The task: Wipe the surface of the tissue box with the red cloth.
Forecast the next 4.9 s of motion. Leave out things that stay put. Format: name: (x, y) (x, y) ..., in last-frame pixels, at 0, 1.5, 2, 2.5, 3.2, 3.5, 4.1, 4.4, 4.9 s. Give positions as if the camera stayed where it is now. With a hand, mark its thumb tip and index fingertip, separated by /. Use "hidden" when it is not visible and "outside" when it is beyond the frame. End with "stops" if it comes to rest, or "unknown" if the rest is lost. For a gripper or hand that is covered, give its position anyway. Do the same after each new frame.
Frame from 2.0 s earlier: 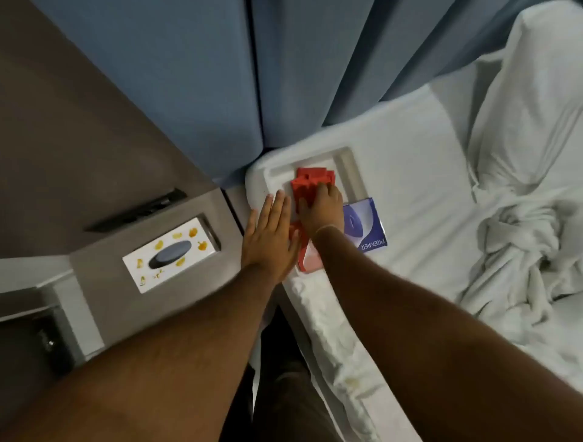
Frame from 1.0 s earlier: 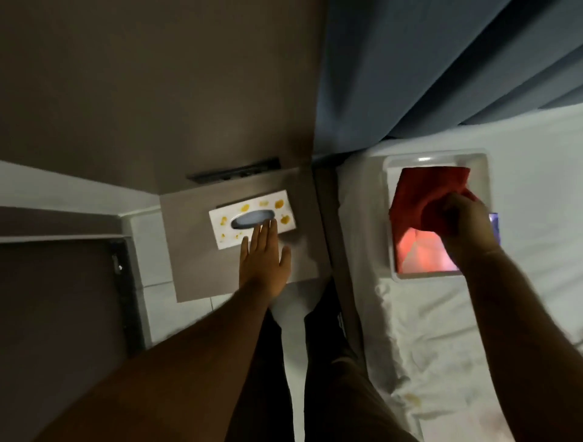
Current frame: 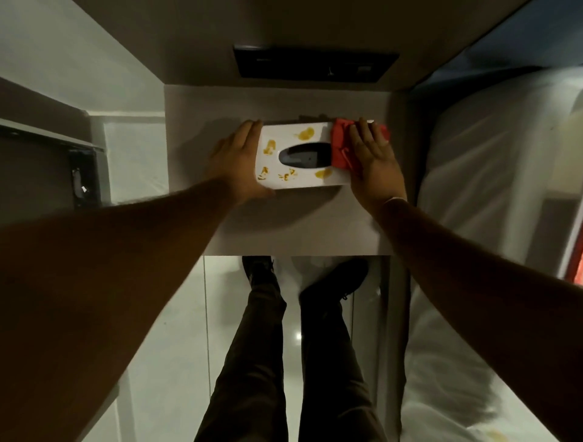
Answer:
red cloth: (351, 143) (253, 150) (343, 124) (267, 135) (302, 177) (258, 151) (374, 117) outside outside
right hand: (356, 162)/(357, 129) (252, 174)/(253, 129) (334, 144)/(348, 108) (275, 158)/(270, 116) (294, 205)/(293, 164) (251, 177)/(251, 133) (378, 140)/(385, 108) (574, 134)/outside outside

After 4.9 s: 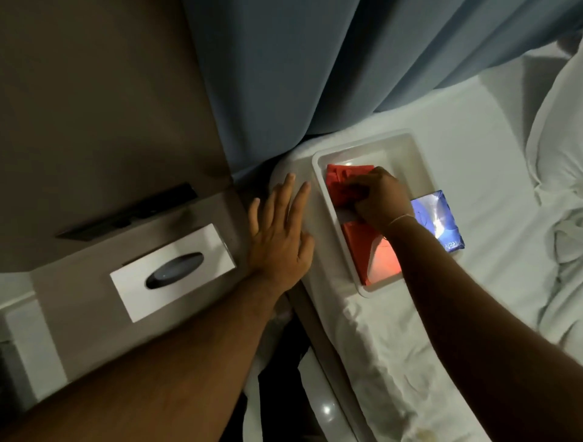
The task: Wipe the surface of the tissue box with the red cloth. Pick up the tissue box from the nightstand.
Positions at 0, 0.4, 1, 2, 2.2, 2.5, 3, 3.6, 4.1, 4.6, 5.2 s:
white tissue box cover: (174, 271) (174, 271) (174, 271) (171, 275) (168, 276) (166, 278) (166, 279) (164, 280) (162, 283) (156, 285) (182, 343)
left hand: (297, 237)/(296, 186) (241, 273)/(240, 230) (136, 298)/(115, 309) (148, 286)/(133, 294) (144, 286)/(130, 296) (143, 288)/(130, 300) (142, 289)/(131, 301) (143, 288)/(129, 300) (140, 290)/(126, 304) (135, 294)/(119, 302) (155, 351)/(132, 367)
right hand: (357, 204)/(346, 182) (359, 204)/(350, 195) (211, 236)/(227, 232) (192, 260)/(214, 254) (189, 262)/(213, 254) (188, 262)/(212, 254) (188, 263)/(213, 257) (189, 263)/(210, 258) (189, 265)/(212, 257) (185, 268)/(211, 255) (208, 326)/(235, 311)

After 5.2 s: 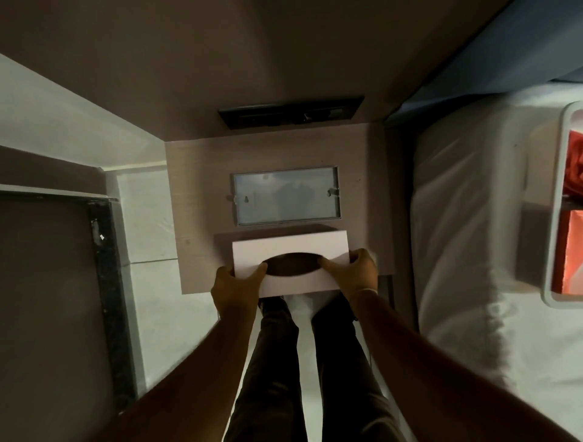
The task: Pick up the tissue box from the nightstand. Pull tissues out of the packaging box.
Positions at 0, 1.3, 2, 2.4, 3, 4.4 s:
white tissue box cover: (291, 264) (297, 247) stops
blue and red tissue packaging box: (570, 252) outside outside outside outside outside
left hand: (264, 261)/(236, 266) outside outside outside outside outside
right hand: (318, 258)/(343, 254) outside outside outside outside outside

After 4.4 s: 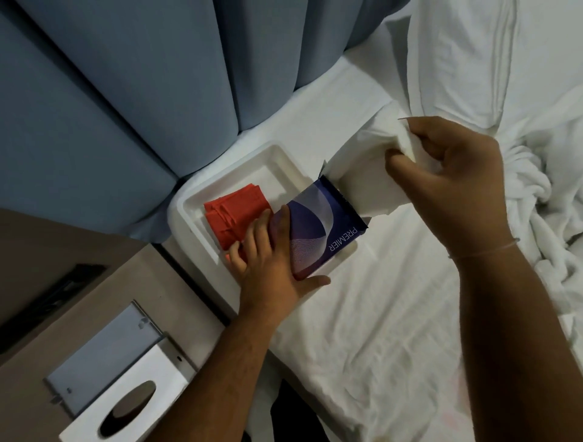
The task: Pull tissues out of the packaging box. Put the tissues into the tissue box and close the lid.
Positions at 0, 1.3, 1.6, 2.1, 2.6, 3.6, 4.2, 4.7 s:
white tissue box cover: (128, 406) (128, 406) (128, 406) (128, 406) (127, 411) (81, 368) (87, 365) (89, 365)
blue and red tissue packaging box: (299, 232) (285, 261) (285, 261) (285, 261) (285, 261) hidden hidden hidden
stack of white tissues: (373, 166) (93, 362) (102, 358) (93, 363) stops
left hand: (334, 270)/(280, 212) (56, 391)/(54, 389) (61, 388)/(65, 382) (31, 428)/(28, 424) (102, 433)/outside (58, 387)/(49, 402) (65, 384)/(61, 391) (69, 382)/(65, 387)
right hand: (395, 150)/(394, 129) (124, 332)/(129, 324) (128, 332)/(136, 327) (130, 330)/(138, 339) (151, 387)/(177, 358) (104, 343)/(132, 321) (109, 341)/(135, 318) (110, 343)/(136, 318)

